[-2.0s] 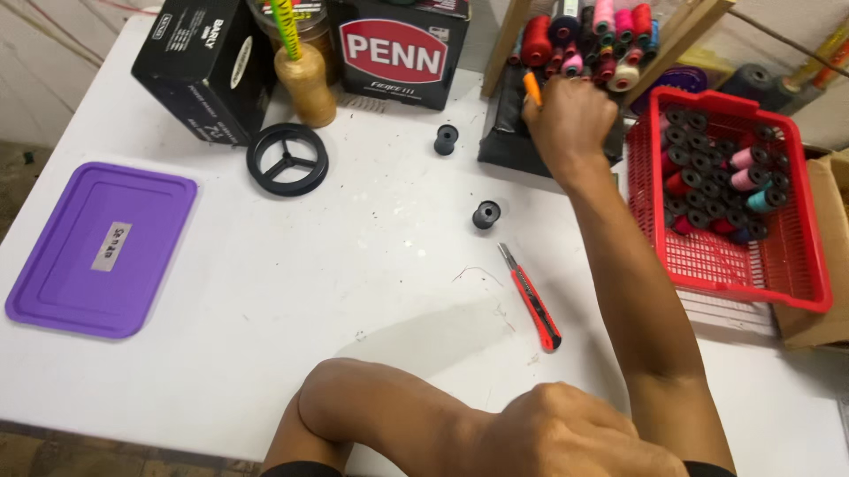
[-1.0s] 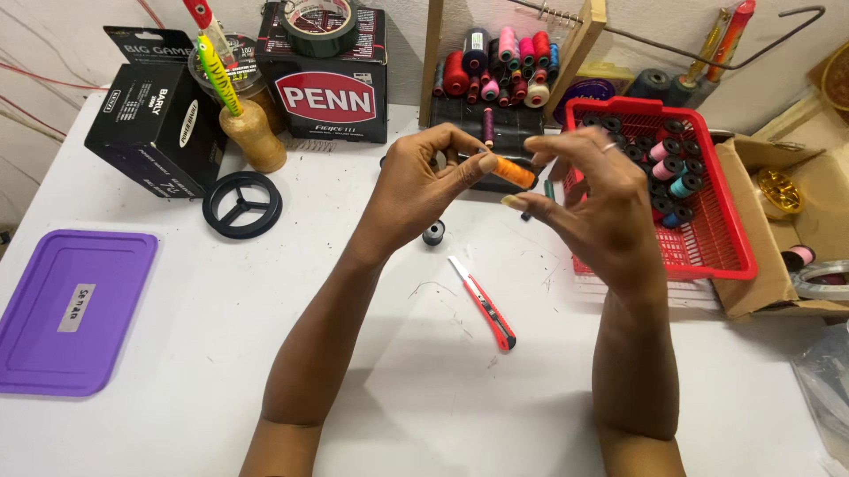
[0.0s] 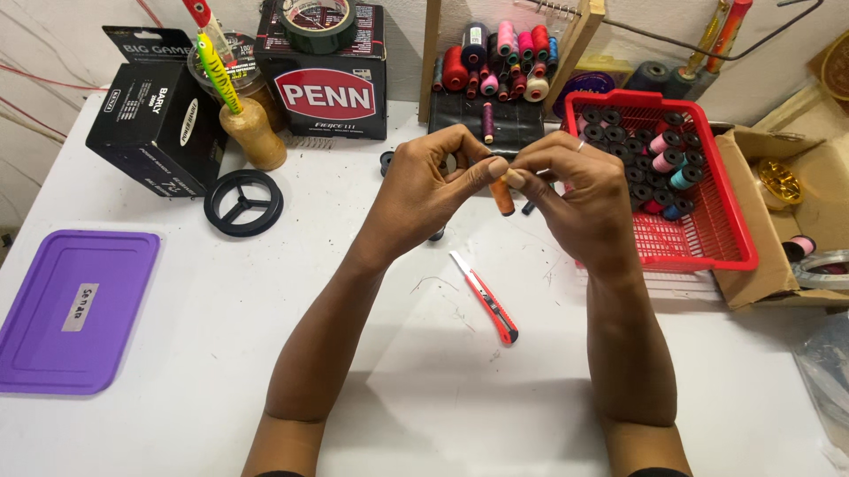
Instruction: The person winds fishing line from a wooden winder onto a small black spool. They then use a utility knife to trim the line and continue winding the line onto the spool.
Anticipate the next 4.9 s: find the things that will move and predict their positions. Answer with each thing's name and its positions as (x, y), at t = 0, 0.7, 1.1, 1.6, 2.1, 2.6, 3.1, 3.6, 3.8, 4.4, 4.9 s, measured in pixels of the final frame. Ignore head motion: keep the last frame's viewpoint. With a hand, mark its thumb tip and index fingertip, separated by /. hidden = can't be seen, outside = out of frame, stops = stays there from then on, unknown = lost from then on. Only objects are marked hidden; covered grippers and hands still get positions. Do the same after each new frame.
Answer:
orange thread spool: (501, 195) (513, 199) (510, 214) (503, 215) (492, 220) (507, 170) (485, 110) (479, 52) (484, 5) outside (519, 6)
bent metal crank rod: (677, 44) (677, 44) (677, 44) (677, 44) (677, 44) (677, 44) (677, 44) (677, 44) (677, 44) (680, 21) (682, 24)
small round stopper cap: hidden hidden hidden (442, 178) (436, 180) (437, 157) (421, 139) hidden hidden hidden (479, 20)
left hand: (506, 163)/(497, 163) (496, 181)/(498, 177) (498, 194)/(503, 187) (498, 181)/(505, 179) (487, 189)/(494, 190) (482, 146)/(498, 147) (452, 111)/(457, 116) (452, 52)/(461, 58) (458, 11)/(466, 25) (456, 6)/(472, 19) outside/(503, 8)
right hand: (509, 172)/(510, 174) (582, 122)/(562, 127) (516, 204)/(518, 215) (520, 218)/(495, 236) (553, 156)/(515, 191) (506, 228)/(476, 191) (480, 202)/(474, 199) (592, 133)/(586, 138) (646, 52)/(623, 79) (697, 17)/(664, 40) (697, 18)/(669, 35)

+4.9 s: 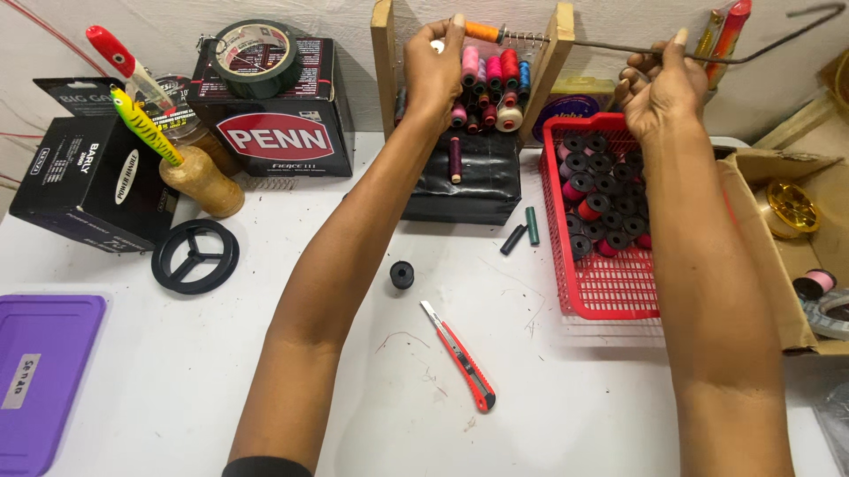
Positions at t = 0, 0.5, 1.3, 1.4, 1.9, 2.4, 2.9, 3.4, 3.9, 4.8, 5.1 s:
small round stopper cap: (436, 46) (427, 56) (411, 72) (413, 61) (440, 33) (447, 35) (450, 35) (451, 38) (446, 39) (446, 31) (446, 31)
left hand: (460, 15)/(463, 32) (433, 15)/(444, 30) (415, 69)/(421, 57) (415, 60)/(418, 48) (432, 42)/(440, 26) (440, 35)/(449, 19) (443, 37)/(446, 16) (450, 52)/(447, 21) (440, 50)/(446, 18) (428, 104)/(419, 47) (436, 83)/(402, 52)
right hand: (686, 32)/(656, 50) (682, 28)/(652, 47) (686, 26)/(659, 48) (688, 27)/(658, 48) (688, 25)/(660, 49) (690, 24)/(660, 46) (691, 20)/(661, 40) (687, 21)/(656, 41) (673, 24)/(646, 38) (661, 30)/(639, 45) (660, 30)/(637, 47)

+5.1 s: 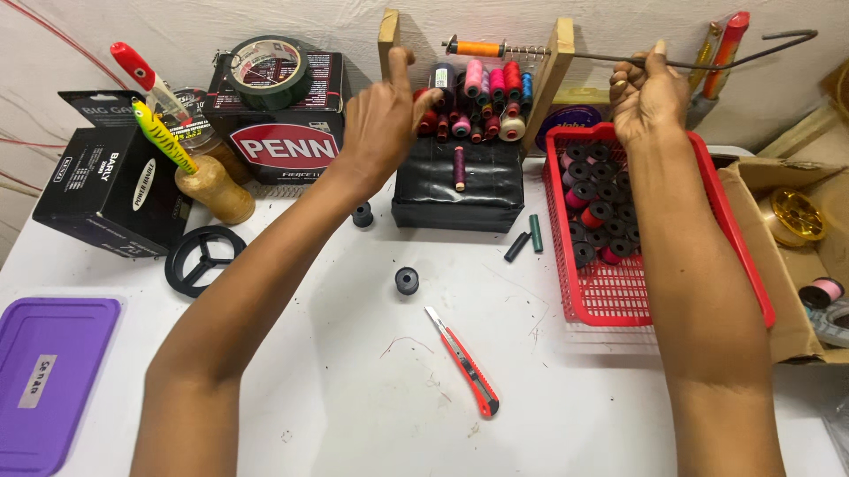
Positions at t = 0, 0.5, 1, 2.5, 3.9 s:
left hand: (442, 95)/(410, 65) (440, 52)/(438, 28) (434, 57)/(439, 51) (431, 61)/(430, 68) (447, 60)/(453, 59)
right hand: (662, 42)/(640, 59) (669, 41)/(644, 56) (668, 40)/(646, 56) (639, 43)/(609, 66) (684, 62)/(678, 62)

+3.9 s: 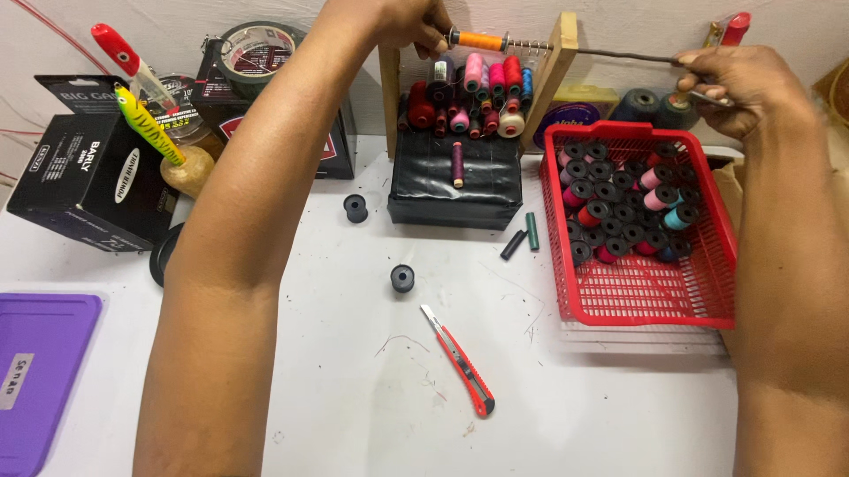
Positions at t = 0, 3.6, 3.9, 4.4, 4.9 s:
small black spool: (402, 278) (402, 278) (402, 278) (406, 277) (398, 220)
bent metal crank rod: (630, 56) (581, 51) stops
left hand: (445, 51)/(452, 51) (383, 46)/(360, 66) (417, 274)/(412, 244) (412, 288)/(419, 266) (422, 224)/(419, 203)
right hand: (682, 61)/(677, 60) (637, 103)/(660, 79) (563, 138)/(566, 133) (465, 64)/(469, 65) (471, 102)/(463, 121)

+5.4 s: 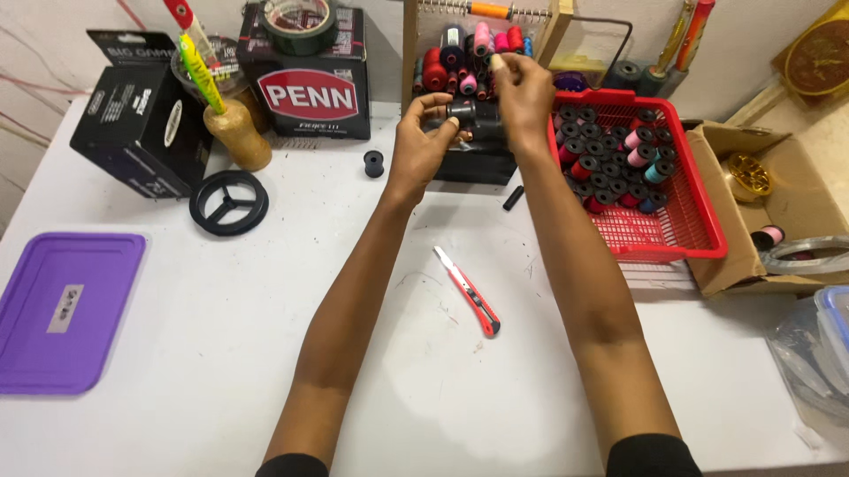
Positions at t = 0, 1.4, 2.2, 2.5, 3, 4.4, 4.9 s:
small black spool: (459, 117) (475, 149) (503, 172) (499, 174) (490, 155) (492, 167) (509, 163)
left hand: (454, 119)/(452, 100) (486, 148)/(481, 132) (495, 177)/(492, 166) (489, 169)/(492, 164) (484, 156)/(483, 146) (485, 154)/(485, 161) (495, 162)/(493, 157)
right hand: (495, 63)/(497, 57) (504, 187)/(498, 200) (508, 177)/(504, 163) (503, 184)/(508, 157) (475, 196)/(475, 197) (513, 195)/(526, 145) (518, 184)/(525, 156)

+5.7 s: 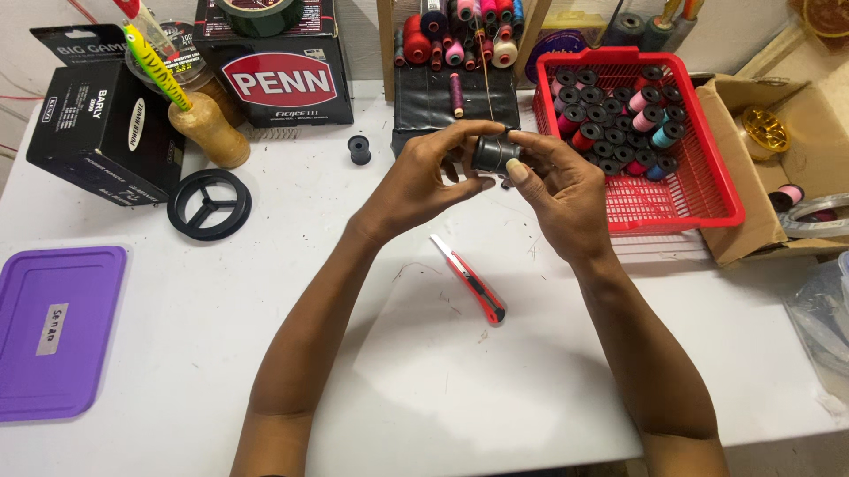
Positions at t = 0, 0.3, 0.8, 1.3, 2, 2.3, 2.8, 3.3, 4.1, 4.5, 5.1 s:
small black spool: (496, 155) (500, 157) (501, 160) (496, 169) (510, 195) (511, 199) (516, 193) (503, 188) (476, 229) (480, 235) (481, 238)
left hand: (489, 183)/(500, 126) (505, 195)/(508, 120) (502, 177)/(504, 126) (499, 192)/(502, 148) (509, 215)/(495, 196) (496, 216)/(500, 194) (499, 189)/(488, 188) (488, 210)/(488, 163) (465, 237)/(462, 228) (470, 249)/(463, 243) (472, 250)/(467, 247)
right hand: (511, 166)/(512, 135) (524, 158)/(520, 131) (530, 154)/(516, 140) (528, 161)/(516, 147) (589, 178)/(483, 186) (589, 166)/(488, 192) (600, 161)/(490, 186) (583, 175)/(529, 126) (473, 241)/(491, 231) (479, 246)/(494, 231) (495, 242)/(497, 223)

